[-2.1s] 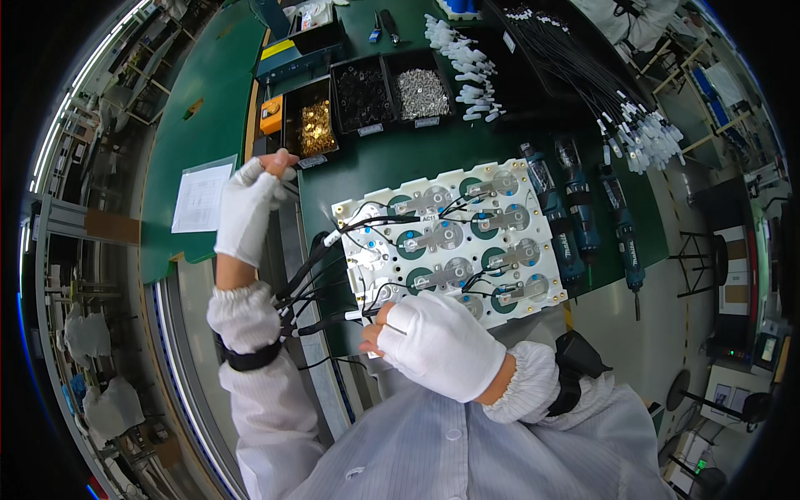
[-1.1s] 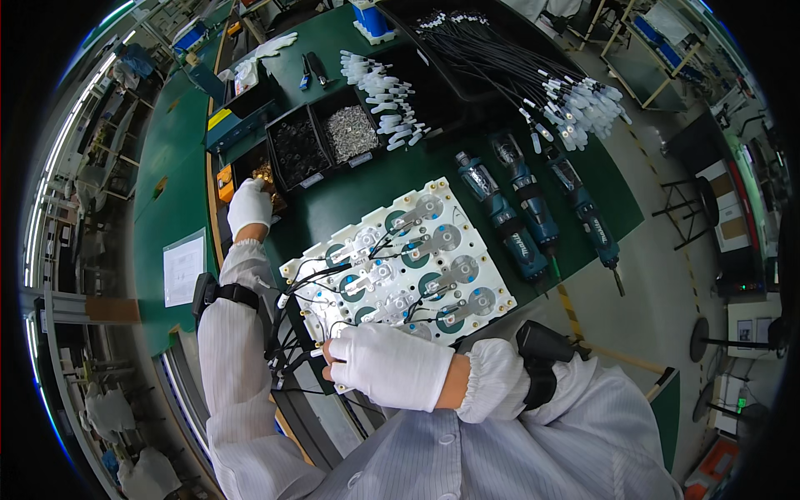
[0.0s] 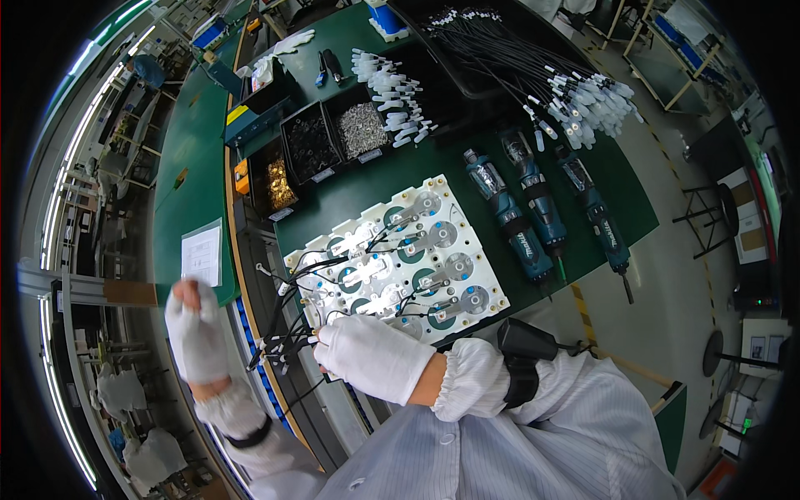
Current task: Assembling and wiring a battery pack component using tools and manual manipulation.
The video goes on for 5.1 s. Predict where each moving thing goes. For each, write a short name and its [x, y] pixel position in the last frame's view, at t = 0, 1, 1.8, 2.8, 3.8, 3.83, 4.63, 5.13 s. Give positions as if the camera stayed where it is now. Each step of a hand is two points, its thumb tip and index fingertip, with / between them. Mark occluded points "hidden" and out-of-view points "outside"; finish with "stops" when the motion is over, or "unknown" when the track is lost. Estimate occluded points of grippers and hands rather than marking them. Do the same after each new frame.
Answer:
small brass terminal: hidden [331, 371] [333, 369] [364, 386] [324, 363] [325, 365] hidden hidden
left hand: [191, 283]/[199, 277] [320, 376]/[325, 369] [332, 363]/[339, 359] [339, 364]/[335, 360] [319, 351]/[314, 345] [314, 349]/[309, 342] [308, 333]/[308, 326] [308, 330]/[304, 326]
right hand: [332, 363]/[332, 358] [348, 367]/[330, 363] [358, 366]/[340, 361] [377, 386]/[368, 380] [336, 362]/[318, 359] [337, 362]/[319, 359] [357, 354]/[349, 352] [345, 349]/[357, 340]

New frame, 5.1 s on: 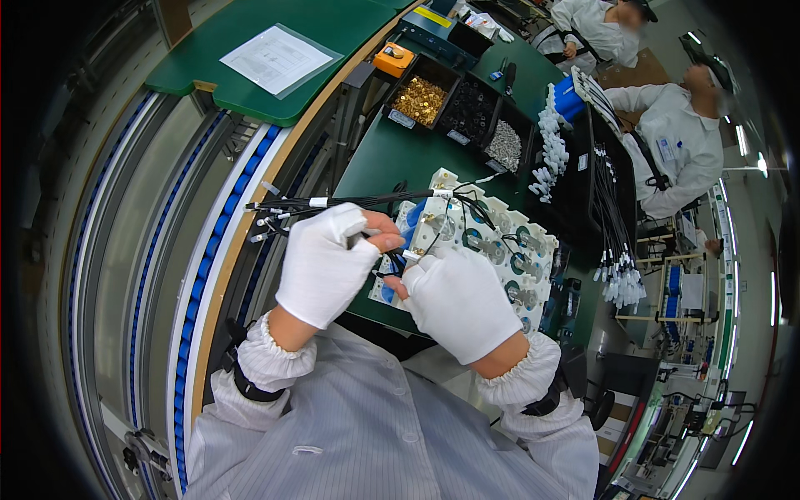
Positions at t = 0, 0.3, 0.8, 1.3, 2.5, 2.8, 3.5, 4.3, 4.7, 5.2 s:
small brass terminal: hidden hidden hidden hidden [436, 238] [441, 235] [452, 237] [440, 235] [428, 236] hidden
left hand: [389, 238]/[387, 230] [393, 251]/[390, 246] [389, 252]/[389, 248] [383, 230]/[383, 221] [424, 241]/[423, 231] [431, 231]/[427, 230] [439, 253]/[440, 242] [437, 247]/[435, 241] [417, 253]/[413, 237] [374, 264]/[368, 253]
right hand: [401, 285]/[419, 285] [420, 251]/[433, 242] [419, 255]/[428, 242] [411, 255]/[424, 245] [446, 246]/[456, 231] [451, 245]/[461, 228] [467, 247]/[462, 232] [452, 246]/[449, 230] [440, 240]/[435, 234] [421, 255]/[427, 253]

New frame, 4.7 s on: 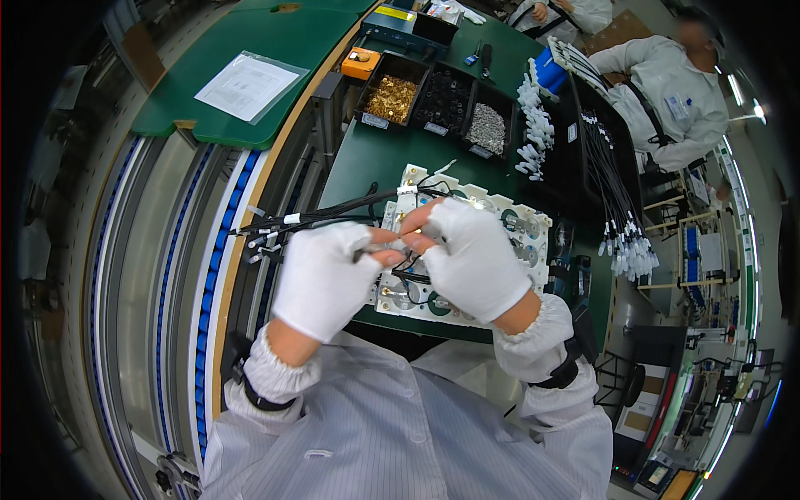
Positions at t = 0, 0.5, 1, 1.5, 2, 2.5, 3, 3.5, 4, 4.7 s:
left hand: [392, 253]/[388, 237] [357, 270]/[349, 260] [345, 253]/[341, 252] [340, 234]/[338, 230] [342, 228]/[348, 213] [360, 220]/[357, 217] [365, 212]/[359, 208] [376, 200]/[371, 197] [393, 194]/[398, 206] [407, 183]/[410, 195]
right hand: [415, 237]/[409, 231] [400, 254]/[407, 252] [387, 262]/[392, 257] [384, 248]/[389, 247] [376, 209]/[384, 210] [356, 217]/[372, 215] [365, 222]/[375, 220] [422, 216]/[421, 198] [432, 224]/[425, 199] [437, 212]/[432, 191]

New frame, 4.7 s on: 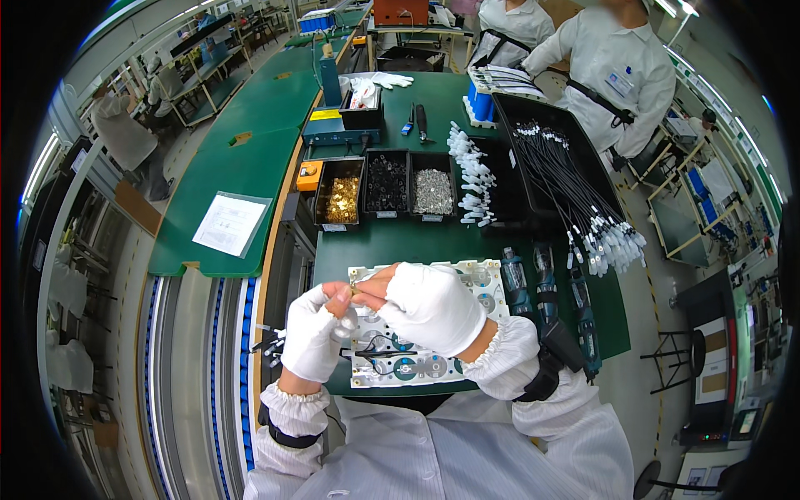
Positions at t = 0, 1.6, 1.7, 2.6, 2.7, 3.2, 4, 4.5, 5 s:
small brass terminal: [354, 290] [373, 293] [373, 291] hidden hidden hidden hidden hidden hidden
left hand: [344, 287]/[355, 292] [371, 303]/[368, 299] [372, 304]/[368, 300] [327, 300]/[338, 292] [327, 264]/[336, 262] [343, 213]/[343, 213] [340, 209]/[333, 208] [339, 206]/[335, 208] [334, 265]/[337, 264]
right hand: [372, 302]/[361, 289] [386, 295]/[382, 282] [385, 296]/[381, 283] [368, 313]/[370, 310] [370, 315]/[372, 311] [355, 312]/[354, 308] [349, 288]/[347, 270] [348, 283]/[352, 277] [348, 283]/[351, 276]

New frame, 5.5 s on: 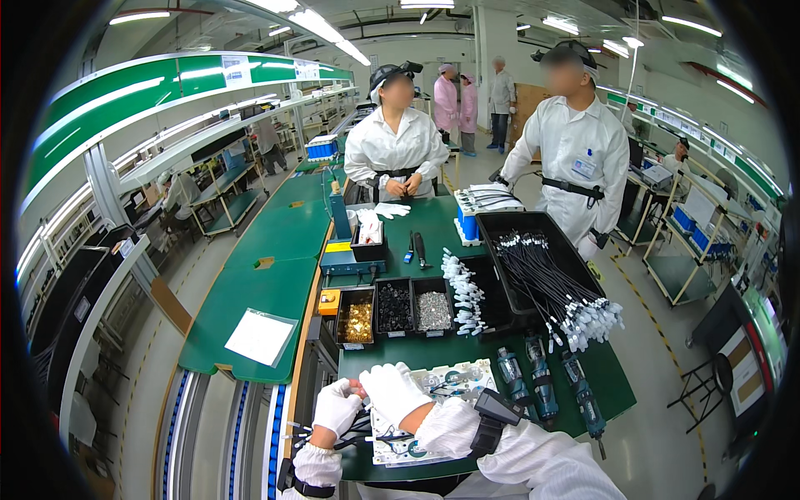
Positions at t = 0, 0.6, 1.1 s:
left hand: [363, 391]/[363, 389] [367, 388]/[366, 387] [347, 378]/[350, 379]
right hand: [370, 391]/[369, 383] [372, 391]/[374, 385] [361, 378]/[354, 373]

